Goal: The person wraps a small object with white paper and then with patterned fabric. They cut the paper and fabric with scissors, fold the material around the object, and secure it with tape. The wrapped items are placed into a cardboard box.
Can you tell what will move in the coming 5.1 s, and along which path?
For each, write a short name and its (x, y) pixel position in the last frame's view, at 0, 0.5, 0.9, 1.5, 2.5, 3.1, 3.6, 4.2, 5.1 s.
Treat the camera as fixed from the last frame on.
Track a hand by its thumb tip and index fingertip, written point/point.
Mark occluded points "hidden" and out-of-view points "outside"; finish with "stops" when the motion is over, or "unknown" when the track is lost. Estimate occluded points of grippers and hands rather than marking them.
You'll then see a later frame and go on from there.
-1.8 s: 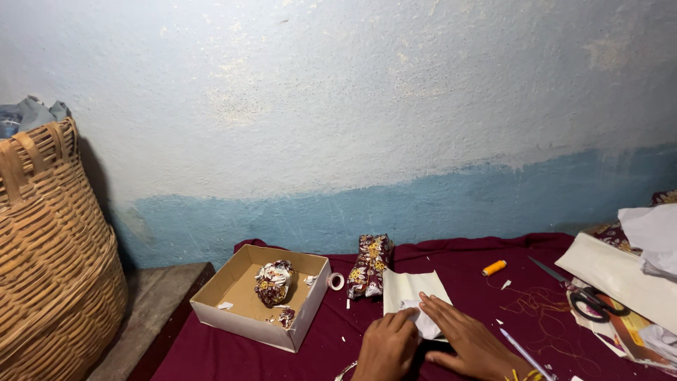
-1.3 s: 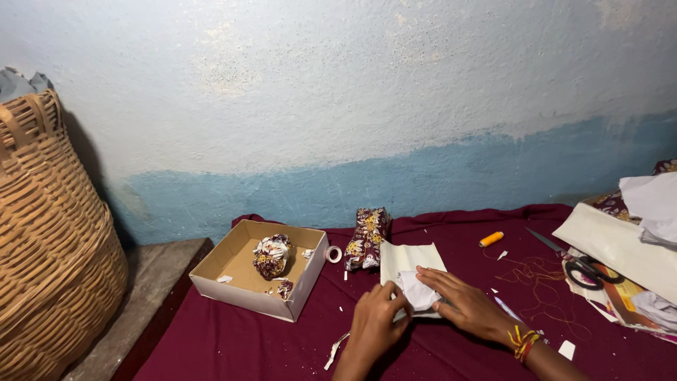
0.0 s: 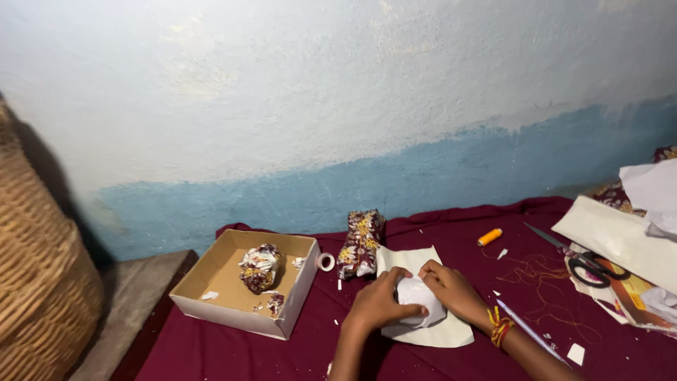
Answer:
small white paper-wrapped bundle: (419, 301) (422, 297) (422, 293) (419, 291) (420, 285) (418, 287) (419, 290) (410, 284) (393, 285)
small floral wrapping sheet with white back: (425, 302) (425, 302) (425, 302) (425, 302) (421, 298) (422, 295) (416, 277) (418, 294) (420, 298)
left hand: (424, 316)/(407, 275) (423, 320)/(409, 274) (417, 315)/(409, 271) (418, 311)/(402, 242) (413, 347)/(405, 310) (417, 327)/(418, 321) (414, 301)/(405, 293) (417, 299)/(405, 279) (412, 296)/(403, 284)
right hand: (426, 276)/(424, 278) (422, 281)/(417, 268) (432, 307)/(417, 264) (412, 307)/(414, 267) (416, 305)/(406, 263) (420, 306)/(407, 265) (415, 301)/(411, 276) (422, 286)/(416, 281) (423, 265)/(422, 262)

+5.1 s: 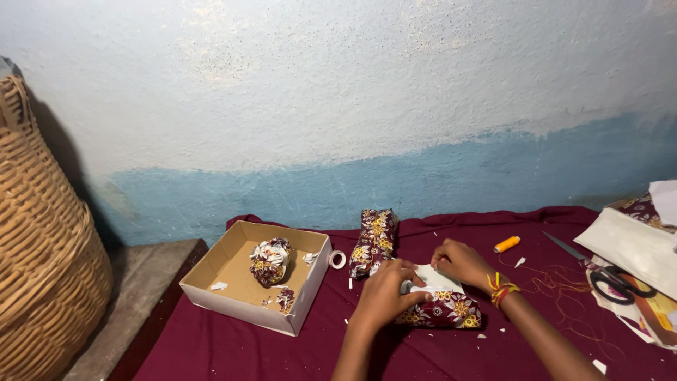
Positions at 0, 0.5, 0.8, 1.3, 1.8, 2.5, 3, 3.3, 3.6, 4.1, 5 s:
small floral wrapping sheet with white back: (434, 301) (438, 298) (437, 304) (439, 312) (438, 312) (439, 316) (435, 313) (433, 313) (421, 314) stops
crumpled white paper sheet: (665, 201) (665, 201) (665, 201) (665, 201) (665, 201) (665, 201) (665, 201) (665, 201) outside outside outside
large floral wrapping sheet: (643, 210) (643, 210) (643, 210) (643, 210) (643, 210) (643, 210) (643, 210) (643, 210) outside outside outside
long folded cream paper: (629, 249) (629, 249) (629, 249) (629, 249) (629, 249) (629, 249) (629, 249) (629, 249) outside outside outside
left hand: (430, 298)/(421, 285) (430, 306)/(420, 291) (427, 308)/(420, 291) (429, 312)/(421, 293) (427, 305)/(424, 287) (429, 306)/(429, 289) (421, 302)/(424, 290) (418, 303)/(423, 287) (409, 304)/(415, 289) (408, 306)/(413, 292) (407, 306)/(409, 293)
right hand: (438, 266)/(436, 264) (438, 265)/(439, 255) (452, 280)/(447, 279) (454, 295)/(447, 289) (447, 306)/(437, 287) (450, 300)/(443, 291) (596, 216)/(591, 212) (634, 219)/(628, 217) (672, 229)/(671, 224) outside outside

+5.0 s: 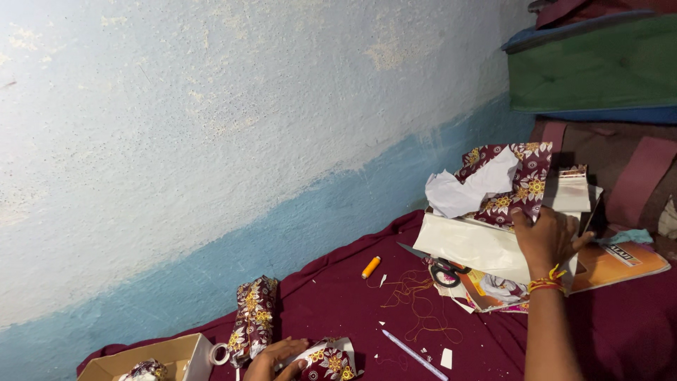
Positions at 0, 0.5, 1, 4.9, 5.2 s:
wrinkled floral wrapping piece: hidden hidden hidden (511, 237) (525, 233)
crumpled white paper sheet: (469, 185) (451, 181) (395, 239) stops
large floral wrapping sheet: (511, 183) (491, 166) (476, 156) stops
long folded cream paper: (482, 247) (482, 247) (482, 247) (465, 187) (460, 191)
right hand: (516, 213)/(534, 216) (506, 198)/(521, 174) (525, 203)/(534, 184) (531, 202)/(533, 190) (535, 200)/(541, 186)

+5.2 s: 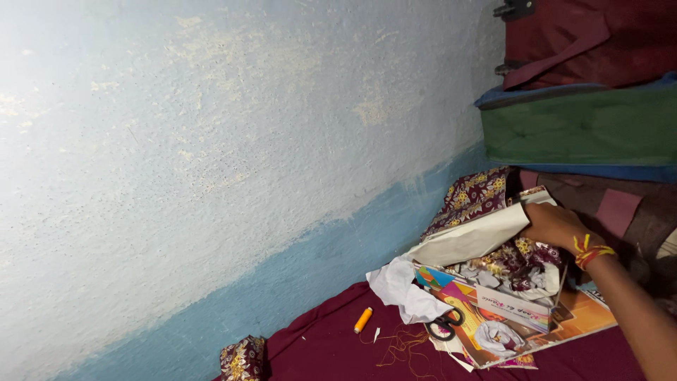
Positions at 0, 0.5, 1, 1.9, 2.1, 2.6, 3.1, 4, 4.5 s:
wrinkled floral wrapping piece: (518, 266) (524, 293) (329, 364) (342, 325) (332, 342) (309, 358) (272, 368) (322, 349) (313, 360)
long folded cream paper: (471, 237) (488, 254) stops
right hand: (524, 233)/(527, 220) (525, 265)/(517, 261) (335, 325)/(332, 321) (354, 316)/(351, 310) (348, 338)/(341, 335) (350, 333)/(343, 335) (367, 293)/(361, 287) (349, 307)/(344, 309) (342, 322)/(340, 317)

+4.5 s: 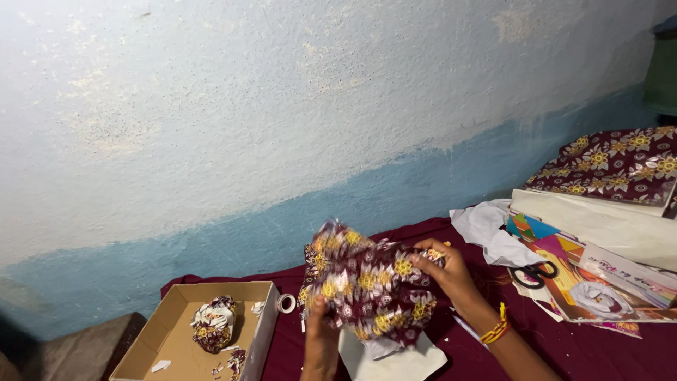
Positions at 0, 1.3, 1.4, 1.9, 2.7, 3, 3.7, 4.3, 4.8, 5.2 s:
wrinkled floral wrapping piece: (373, 286) (367, 300) (365, 299) (364, 304) (301, 285) (302, 287) (338, 293) (336, 293) (333, 306) (331, 308)
black-handled scissors: (529, 272) (525, 269) (525, 265) (509, 257) (394, 285) (404, 298) (383, 307) stops
colorful printed booklet: (584, 273) (598, 268) (600, 269) (608, 276) (536, 266) stops
left hand: (322, 298)/(329, 295) (349, 302)/(339, 292) (340, 294)/(328, 296) (348, 301)/(329, 290) (274, 295)/(278, 291) (276, 290)/(278, 290) (321, 289)/(315, 290) (314, 290)/(307, 281) (322, 290)/(318, 287) (317, 291)/(313, 283)
right hand: (414, 258)/(411, 253) (528, 273)/(527, 261) (527, 273)/(532, 258) (513, 256)/(519, 244) (398, 306)/(391, 266) (416, 327)/(400, 291) (391, 320)/(391, 311) (390, 323)/(388, 309) (389, 324)/(386, 316) (392, 323)/(391, 318)

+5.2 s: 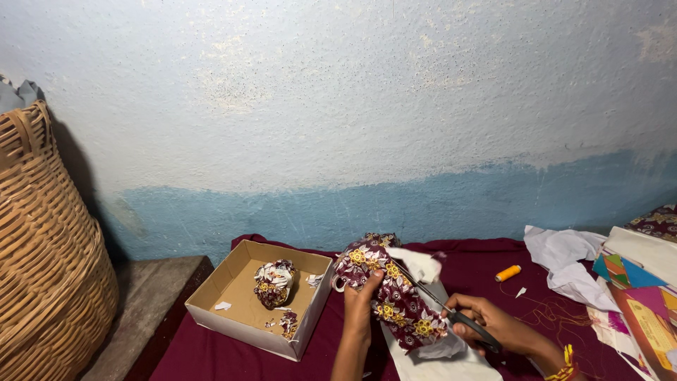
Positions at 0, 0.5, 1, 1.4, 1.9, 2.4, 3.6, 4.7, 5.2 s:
wrinkled floral wrapping piece: (391, 293) (384, 288) (400, 293) (402, 293) (394, 289) (382, 286) (394, 271) (426, 272) (439, 308)
black-handled scissors: (445, 310) (448, 314) (442, 301) (440, 300) (448, 301) (504, 272) (484, 295) (497, 312) (497, 312)
left hand: (382, 273)/(376, 265) (381, 280)/(377, 270) (401, 288)/(396, 272) (404, 289)/(400, 276) (395, 282)/(392, 277) (368, 270)/(367, 274) (392, 281)/(379, 269) (382, 274)/(380, 275) (387, 273)/(390, 268)
right hand: (452, 324)/(447, 321) (454, 320)/(441, 317) (465, 313)/(438, 314) (461, 310)/(437, 311) (464, 315)/(447, 311) (496, 283)/(507, 284) (483, 307)/(501, 312) (486, 282)/(479, 281) (487, 285)/(480, 285)

